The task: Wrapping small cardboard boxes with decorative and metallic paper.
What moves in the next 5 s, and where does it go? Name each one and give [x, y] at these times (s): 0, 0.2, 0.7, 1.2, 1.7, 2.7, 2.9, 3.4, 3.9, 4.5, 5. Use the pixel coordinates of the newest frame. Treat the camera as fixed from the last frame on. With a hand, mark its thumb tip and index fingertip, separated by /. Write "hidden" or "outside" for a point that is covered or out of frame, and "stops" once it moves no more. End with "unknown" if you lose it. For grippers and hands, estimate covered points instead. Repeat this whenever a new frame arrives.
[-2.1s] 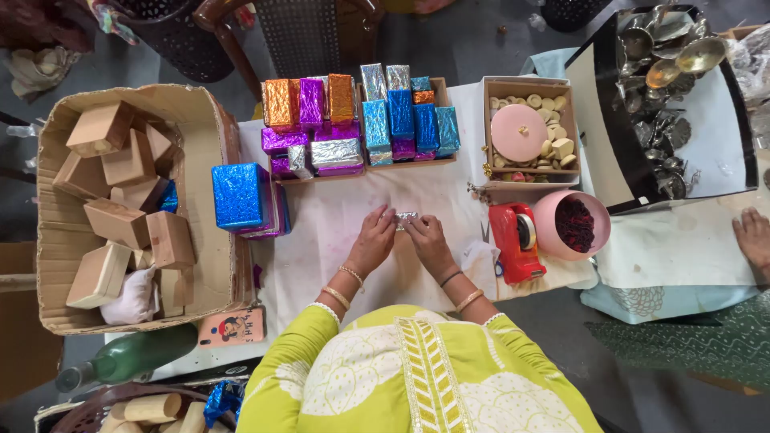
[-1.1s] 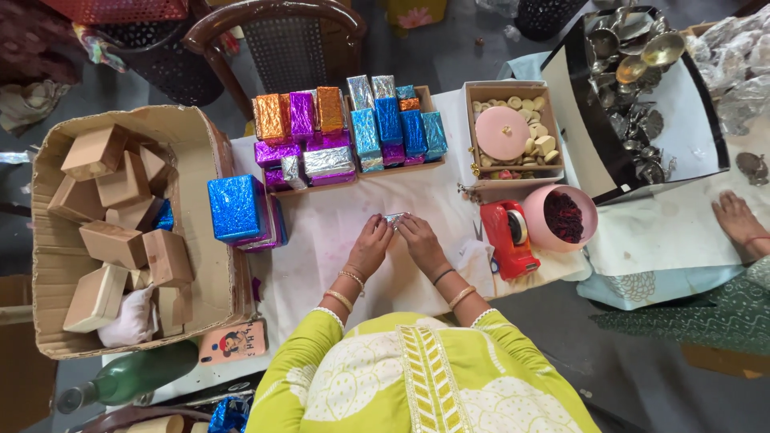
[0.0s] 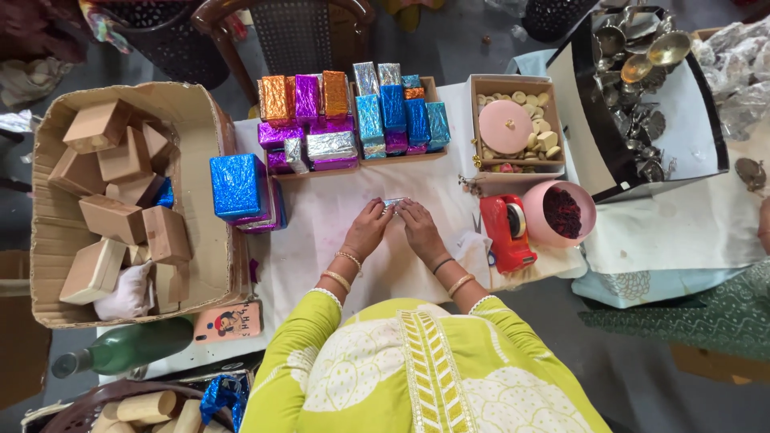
left hand: [383, 220]/[392, 207] [384, 224]/[391, 207] [385, 227]/[394, 209] [384, 231]/[397, 208] [383, 232]/[396, 208] [382, 233]/[396, 210] [381, 234]/[395, 210] [382, 235]/[395, 210] [382, 239]/[393, 213] stops
right hand: [408, 221]/[398, 208] [410, 221]/[397, 206] [516, 244]/[519, 232] [531, 253]/[533, 250] [531, 247]/[532, 248] [526, 267]/[532, 268] [525, 267]/[526, 268] [479, 283]/[483, 280] [401, 213]/[404, 213] [396, 215]/[402, 203] [402, 220]/[407, 206]

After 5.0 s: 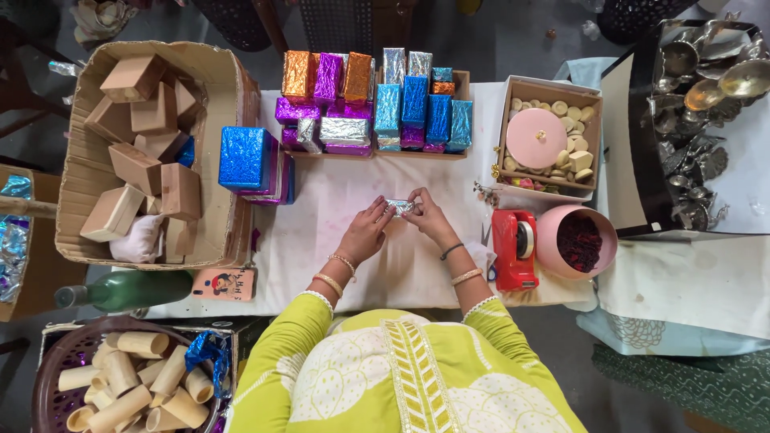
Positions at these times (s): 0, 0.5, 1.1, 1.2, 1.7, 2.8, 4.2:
silver foil-wrapped box: [401, 207] [398, 212] [392, 230] [391, 233] [343, 225] [228, 161] [225, 157]
left hand: [379, 233]/[392, 208] [382, 224]/[386, 197] [382, 234]/[376, 221] [379, 239]/[373, 223] [332, 240]/[323, 218] [212, 175]/[204, 156] [290, 289]/[290, 284]
right hand: [402, 214]/[411, 201] [404, 224]/[409, 200] [403, 260]/[408, 235] [416, 253]/[418, 236] [426, 245]/[430, 241] [424, 254]/[427, 250] [422, 250]/[424, 247]

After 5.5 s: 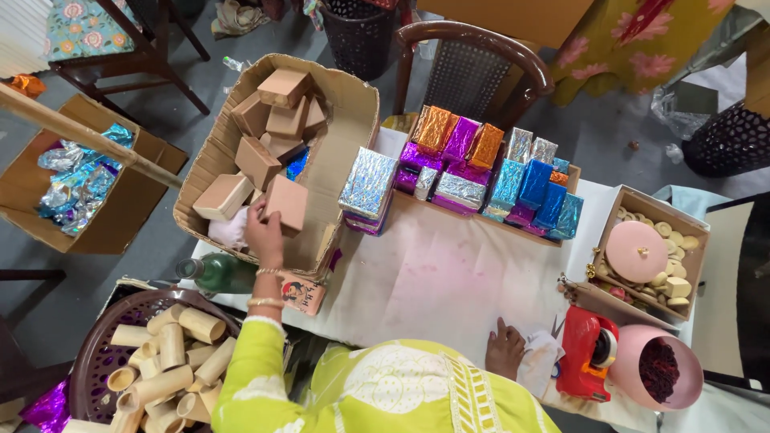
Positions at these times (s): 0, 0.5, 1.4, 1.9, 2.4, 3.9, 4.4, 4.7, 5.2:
small brown box with hinged lid: [285, 203] [355, 279] [464, 315] [457, 321] [460, 324] [449, 308] stops
white wiping cloth: [540, 360] [540, 360] [540, 360] [540, 360] [540, 360] [531, 349] [459, 295] [461, 294] [447, 306]
left hand: [277, 212]/[264, 203] [320, 274]/[326, 261] [461, 332]/[452, 291] [458, 339]/[452, 298] [456, 343]/[454, 305] [437, 306]/[431, 294] stops
right hand: [491, 334]/[501, 317] [472, 343]/[481, 321] [478, 310]/[484, 288] [463, 320]/[473, 286] [462, 325]/[470, 290] [524, 319]/[528, 316] [434, 311]/[442, 288] [439, 306]/[441, 286] [449, 290]/[450, 287]

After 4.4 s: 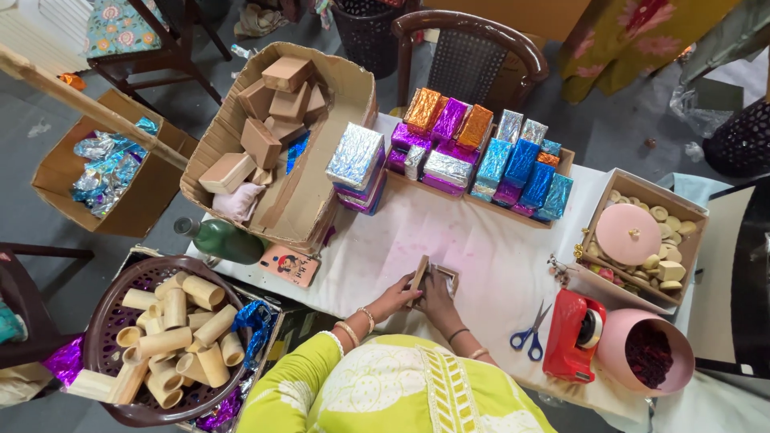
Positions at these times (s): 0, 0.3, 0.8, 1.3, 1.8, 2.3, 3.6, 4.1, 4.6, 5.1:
small brown box with hinged lid: [434, 284] [433, 283] [430, 286] [438, 285] [438, 284] [435, 295] [434, 299] [433, 303] [448, 295] [453, 296]
white wiping cloth: [443, 275] [447, 277] [432, 287] [420, 307] [426, 307] [417, 283] [449, 286] [451, 298] [433, 305] [436, 313]
left hand: [420, 290]/[417, 272] [418, 292]/[419, 273] [421, 292]/[420, 273] [420, 291]/[420, 272] [421, 292]/[419, 273] [422, 296]/[409, 291] [421, 290]/[413, 288] [422, 291]/[411, 287] [428, 294]/[419, 289] [429, 294]/[424, 287]
right hand: [420, 292]/[428, 269] [426, 288]/[429, 269] [435, 272]/[437, 270] [418, 294]/[419, 285] [423, 302]/[420, 291] [416, 284]/[420, 285] [445, 283]/[450, 272] [451, 308]/[454, 298] [426, 322]/[435, 307] [433, 326]/[435, 320]

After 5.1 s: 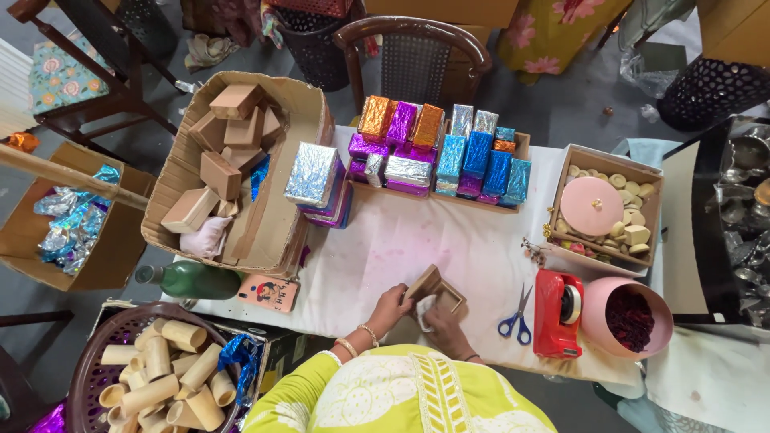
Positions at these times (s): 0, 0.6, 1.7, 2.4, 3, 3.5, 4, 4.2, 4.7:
small brown box with hinged lid: [438, 295] [458, 256] [464, 252] stops
white wiping cloth: [423, 315] [479, 291] [489, 289] [499, 295] stops
left hand: [414, 298]/[408, 292] [431, 245]/[431, 237] [408, 287]/[405, 260] [408, 287]/[405, 262] [409, 286]/[406, 260] [410, 286]/[407, 262] [415, 288]/[412, 263] stops
right hand: [423, 329]/[423, 323] [466, 300]/[474, 295] [468, 301]/[477, 291] [564, 250]/[568, 257] [550, 253]/[552, 256] [592, 256]/[599, 262] [595, 256]/[604, 254] [596, 260]/[604, 262] [593, 256]/[611, 254]

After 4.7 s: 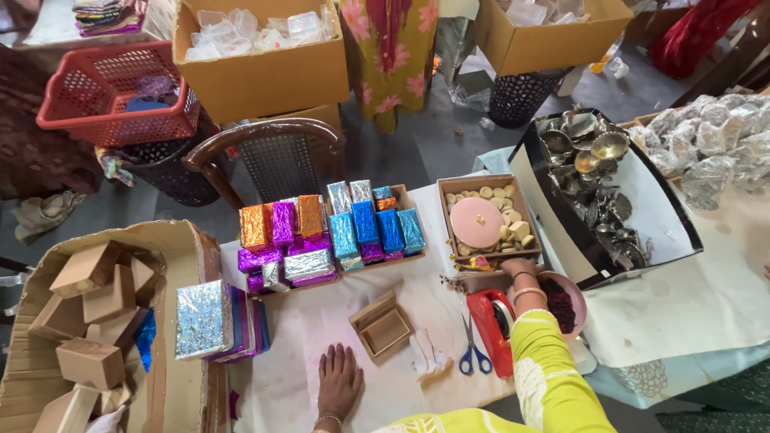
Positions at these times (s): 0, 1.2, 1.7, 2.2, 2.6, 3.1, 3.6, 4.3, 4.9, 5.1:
green and gold fabric pouch: hidden hidden [510, 259] [521, 270] [441, 324] [380, 351] [368, 377] [375, 404] [397, 385] [395, 390]
left hand: [360, 368]/[347, 344] [362, 370]/[349, 346] [360, 368]/[348, 345] [361, 366]/[350, 343] [368, 366]/[364, 359] [416, 370]/[396, 357] [389, 370]/[379, 370] [392, 387]/[379, 390] [389, 391]/[403, 385] [382, 391]/[398, 374]
right hand: [502, 259]/[515, 250] [504, 259]/[513, 263] [513, 255]/[515, 257] [530, 258]/[535, 254] [475, 321]/[475, 312] [424, 347]/[405, 336] [392, 377]/[381, 356] [393, 389]/[393, 386] [414, 373]/[413, 365] [488, 329]/[479, 327]

